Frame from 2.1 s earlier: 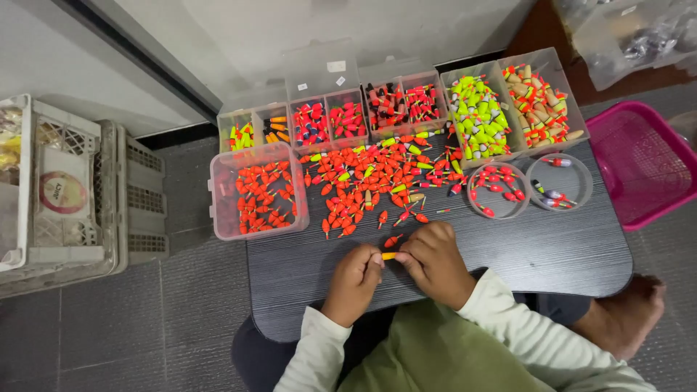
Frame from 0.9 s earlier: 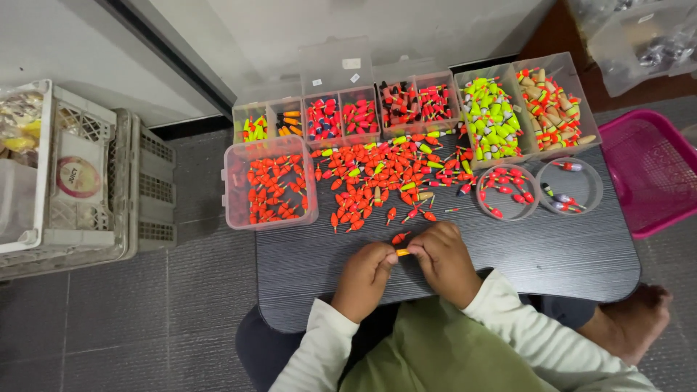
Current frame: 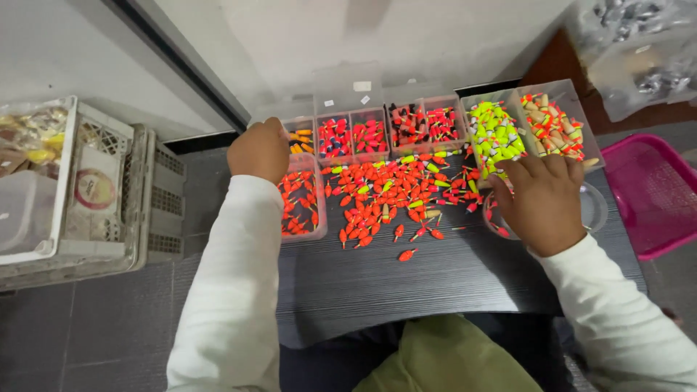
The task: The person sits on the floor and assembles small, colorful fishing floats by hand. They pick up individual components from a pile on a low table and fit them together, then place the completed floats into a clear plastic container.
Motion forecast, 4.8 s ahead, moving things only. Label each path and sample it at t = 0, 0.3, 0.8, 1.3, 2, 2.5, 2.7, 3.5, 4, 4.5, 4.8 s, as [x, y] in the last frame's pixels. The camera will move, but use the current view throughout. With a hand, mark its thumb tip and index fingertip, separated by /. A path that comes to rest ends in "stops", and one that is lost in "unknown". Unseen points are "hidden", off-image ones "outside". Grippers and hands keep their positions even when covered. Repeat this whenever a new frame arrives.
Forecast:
yellow and red float: [473, 187] [473, 187] hidden hidden [408, 270] [407, 273] [407, 274] [408, 279] stops
left hand: [274, 137]/[278, 142] [273, 132]/[272, 135] [343, 268]/[352, 265] [348, 290]/[354, 288] [395, 266]/[395, 274] [392, 266]/[394, 277] [392, 272]/[393, 282] [393, 278]/[391, 287] stops
right hand: [492, 179]/[503, 167] [490, 173]/[488, 170] [462, 176]/[468, 180] [462, 180]/[463, 184] [407, 272]/[404, 263] [416, 272]/[412, 263] [414, 277]/[411, 269] [411, 287]/[414, 274] [413, 287]/[414, 279] [408, 288]/[412, 269] [407, 292]/[412, 269]

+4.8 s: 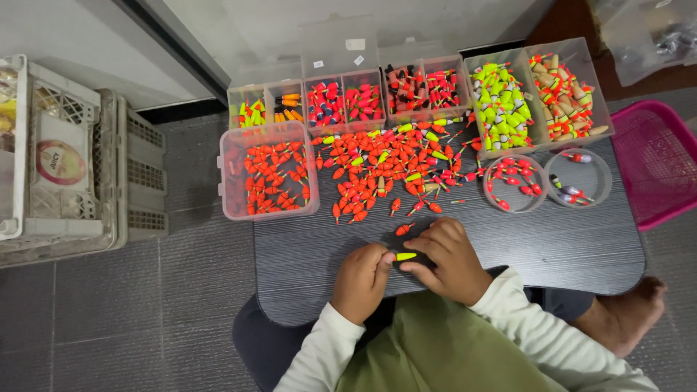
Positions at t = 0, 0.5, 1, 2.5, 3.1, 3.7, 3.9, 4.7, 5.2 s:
yellow and red float: [404, 256] [404, 257] [368, 217] hidden hidden hidden hidden hidden hidden
yellow and red float: [440, 156] [440, 156] [440, 156] [407, 238] [408, 236] [407, 242] stops
left hand: [391, 255]/[386, 263] [394, 252]/[388, 265] [346, 221]/[346, 223] [390, 240]/[393, 244] [391, 242]/[395, 250] stops
right hand: [403, 269]/[407, 245] [405, 260]/[409, 251] [421, 247]/[418, 228] [411, 242]/[411, 235] [409, 247]/[411, 234] [412, 244]/[412, 240] [408, 247]/[406, 234] stops

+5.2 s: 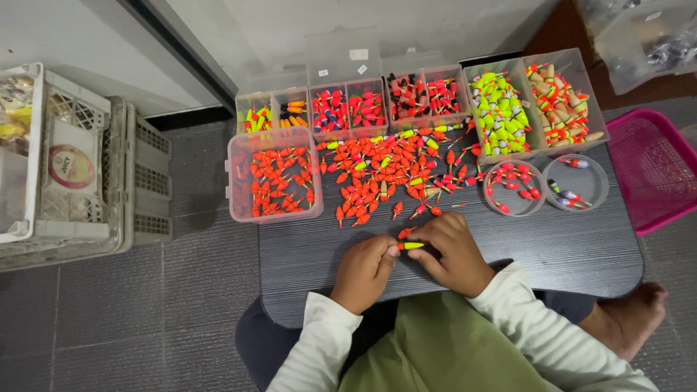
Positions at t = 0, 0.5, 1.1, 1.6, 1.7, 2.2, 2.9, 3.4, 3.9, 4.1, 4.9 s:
yellow and red float: [416, 181] [416, 181] [416, 181] [416, 181] [416, 181] [416, 181] [395, 252] [400, 253] [393, 255] [391, 259] [391, 247]
left hand: [394, 244]/[398, 253] [395, 243]/[398, 250] [243, 112]/[232, 125] [358, 213]/[361, 209] [380, 234]/[383, 230] [399, 253]/[404, 251] [386, 247]/[393, 242] [389, 248]/[399, 255] [392, 257]/[397, 247] [384, 256]/[388, 250] [396, 246]/[403, 234]
right hand: [408, 253]/[408, 237] [408, 251]/[409, 238] [452, 194]/[451, 185] [423, 178]/[430, 167] [424, 179]/[430, 169] [418, 177]/[421, 172] [407, 248]/[400, 248] [411, 249]/[412, 254] [411, 250]/[412, 257] [409, 257]/[409, 256] [412, 244]/[411, 251]

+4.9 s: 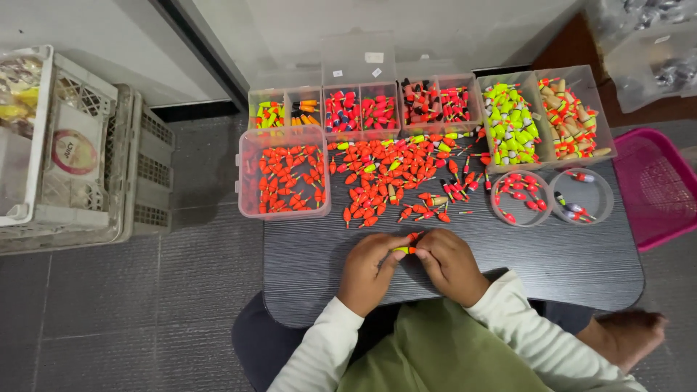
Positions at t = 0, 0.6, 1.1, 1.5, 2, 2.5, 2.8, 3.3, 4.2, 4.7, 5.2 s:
yellow and red float: [404, 249] [404, 250] [406, 253] [335, 179] hidden hidden hidden hidden hidden hidden hidden
red-orange oval float: [413, 236] [413, 236] [413, 236] [413, 236] [413, 236] [403, 235] [400, 243] stops
left hand: [403, 249]/[411, 238] [404, 253]/[406, 242] [402, 252]/[409, 240] [346, 184]/[333, 182] [272, 115]/[256, 110] [400, 251]/[395, 227] [405, 247]/[401, 243] [406, 247]/[404, 241] [404, 248]/[402, 239] [400, 243]/[404, 235] [393, 242]/[398, 245]
right hand: [419, 249]/[417, 255] [419, 248]/[418, 257] [420, 253]/[418, 256] [434, 246]/[429, 242] [448, 199]/[451, 189] [413, 238]/[415, 233] [410, 245]/[406, 239] [411, 243]/[410, 245] stops

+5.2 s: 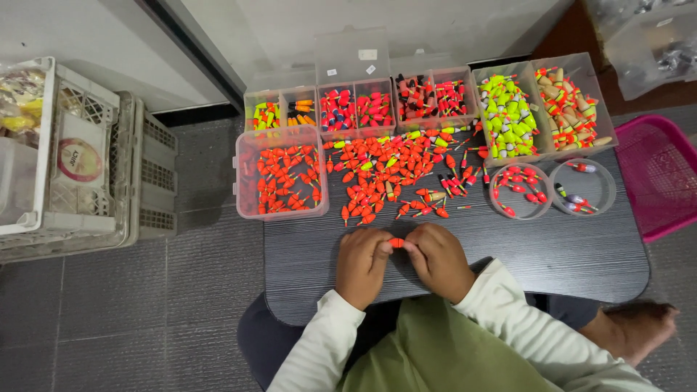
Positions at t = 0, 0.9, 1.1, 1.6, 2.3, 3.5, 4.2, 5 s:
red-orange oval float: [403, 210] [403, 210] [398, 218] [395, 219] [402, 232] stops
red-orange oval float: hidden hidden hidden [413, 215] [388, 222] stops
left hand: [389, 240]/[396, 243] [310, 192]/[287, 182] [352, 215]/[348, 205] [395, 234]/[392, 214] [390, 234]/[396, 234] [389, 235]/[395, 240] stops
right hand: [405, 242]/[407, 247] [413, 218]/[417, 204] [413, 216]/[414, 205] [413, 220]/[411, 208] [401, 242]/[405, 222] stops

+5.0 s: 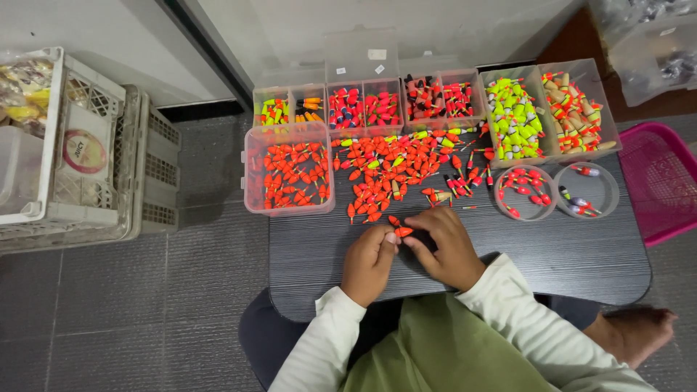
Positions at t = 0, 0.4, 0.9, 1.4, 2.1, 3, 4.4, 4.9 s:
red-orange oval float: [393, 220] [393, 220] [393, 220] [394, 221] [391, 237] stops
left hand: [391, 234]/[399, 239] [392, 233]/[401, 241] [395, 234]/[402, 243] [320, 202]/[320, 201] [395, 241]/[392, 232] [393, 236]/[392, 233] [393, 240]/[393, 230] [386, 232]/[388, 221]
right hand: [408, 240]/[406, 223] [407, 240]/[407, 221] [408, 240]/[406, 230] [397, 230]/[405, 218] [399, 240]/[399, 237] stops

